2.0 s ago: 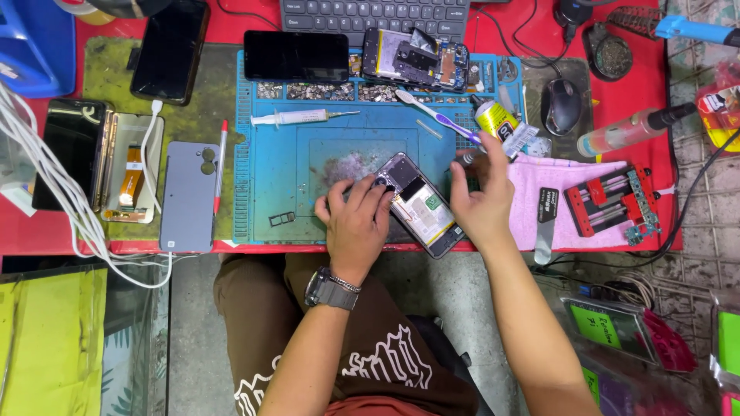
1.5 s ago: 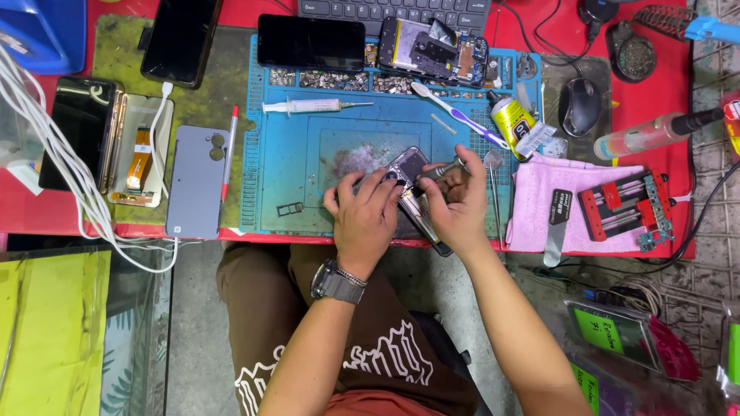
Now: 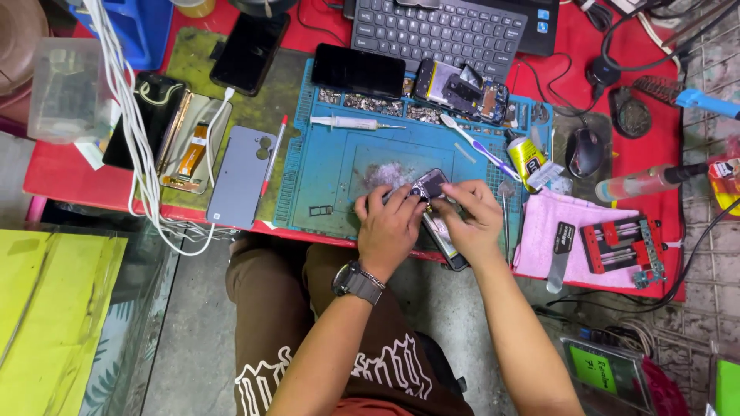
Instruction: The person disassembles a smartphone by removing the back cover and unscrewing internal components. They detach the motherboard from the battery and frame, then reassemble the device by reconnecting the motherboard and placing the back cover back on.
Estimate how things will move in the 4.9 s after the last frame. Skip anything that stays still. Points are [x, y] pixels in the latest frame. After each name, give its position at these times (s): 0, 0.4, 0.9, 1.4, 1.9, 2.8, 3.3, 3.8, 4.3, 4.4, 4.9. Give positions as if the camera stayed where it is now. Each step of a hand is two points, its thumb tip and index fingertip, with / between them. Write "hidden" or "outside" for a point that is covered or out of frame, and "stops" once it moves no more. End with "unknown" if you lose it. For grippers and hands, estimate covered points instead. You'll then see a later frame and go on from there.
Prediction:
opened smartphone body with motherboard and battery: [441, 222] [441, 222] [440, 224] [442, 222] [443, 221] [447, 223] [445, 218] [436, 228] [421, 225] [418, 224] [425, 216]
dark phone frame with camera cover: [441, 222] [441, 222] [440, 224] [442, 222] [443, 221] [447, 223] [445, 218] [441, 227] [436, 222] [437, 219] [456, 210]
silver precision screwdriver: [446, 199] [450, 193] [452, 193] [468, 190] [468, 207] [542, 216] [501, 205] stops
left hand: [426, 205]/[417, 198] [427, 206]/[418, 199] [427, 206]/[418, 199] [426, 207]/[418, 199] [432, 222]/[432, 217] [360, 217]/[364, 210] [398, 241]/[394, 232] [441, 256]/[421, 216] [421, 248]/[405, 205] [419, 247]/[405, 205] [435, 243]/[427, 193]
right hand: [437, 198]/[446, 182] [448, 199]/[456, 178] [444, 198]/[454, 178] [467, 198]/[488, 170] [477, 212]/[507, 183] [527, 219]/[563, 199] [439, 254]/[461, 211] [436, 272]/[445, 232] [433, 265]/[436, 230] [430, 260]/[442, 223] [442, 245]/[475, 211]

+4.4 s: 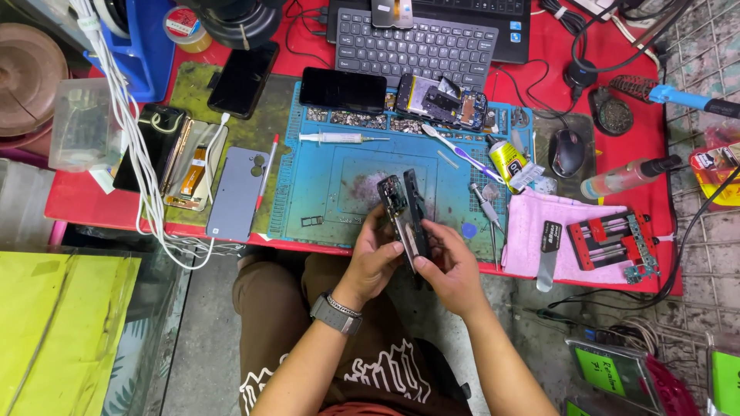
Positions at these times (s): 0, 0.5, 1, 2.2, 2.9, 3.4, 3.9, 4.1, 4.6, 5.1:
opened smartphone body with motherboard and battery: [401, 225] [408, 217] [401, 225] [386, 230] [376, 230] [391, 228] stops
dark phone frame with camera cover: [419, 220] [437, 210] [429, 213] [416, 199] [411, 205] [416, 221] stops
left hand: [403, 247]/[389, 208] [418, 243]/[409, 196] [395, 247]/[382, 223] [396, 251]/[386, 227] [387, 248]/[383, 226] stops
right hand: [414, 259]/[425, 223] [427, 245]/[456, 211] [419, 250]/[449, 217] [389, 217]/[388, 216] [389, 213]/[386, 213] [396, 211]/[390, 209] [396, 214]/[393, 206] [397, 208]/[392, 206] [397, 205]/[394, 208] [391, 207]/[391, 209]

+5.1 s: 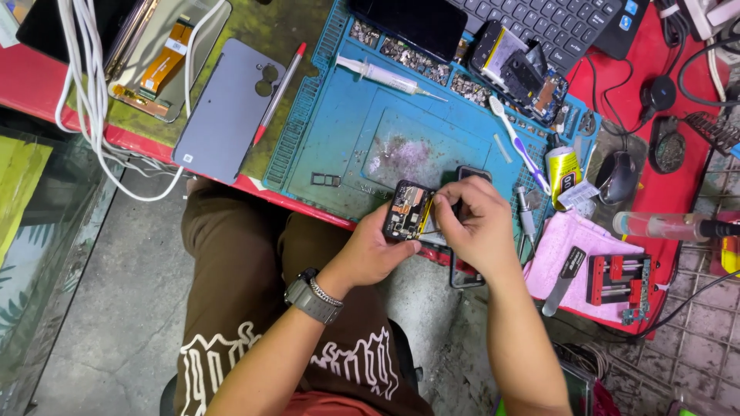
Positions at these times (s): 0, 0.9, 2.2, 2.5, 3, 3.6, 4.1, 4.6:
dark phone frame with camera cover: [469, 226] [491, 237] stops

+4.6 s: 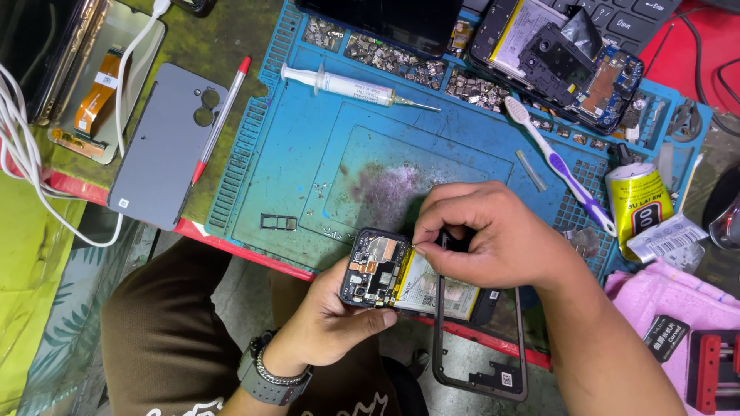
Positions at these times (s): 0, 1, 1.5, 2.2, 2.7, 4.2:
opened smartphone body with motherboard and battery: [419, 280] [419, 281] [418, 282] [452, 282] [457, 262] [452, 267]
dark phone frame with camera cover: [479, 312] [460, 281] [463, 281] [473, 283] [451, 250] [447, 265]
left hand: [394, 316]/[396, 261] [394, 318]/[397, 265] [392, 317]/[392, 258] [415, 249]/[410, 210] [407, 313]/[412, 282] [446, 309]/[452, 294]
right hand: [421, 248]/[419, 249] [452, 195]/[450, 180] [483, 218]/[451, 197] [475, 178]/[456, 168] [474, 152]/[460, 151] [468, 165]/[447, 166]

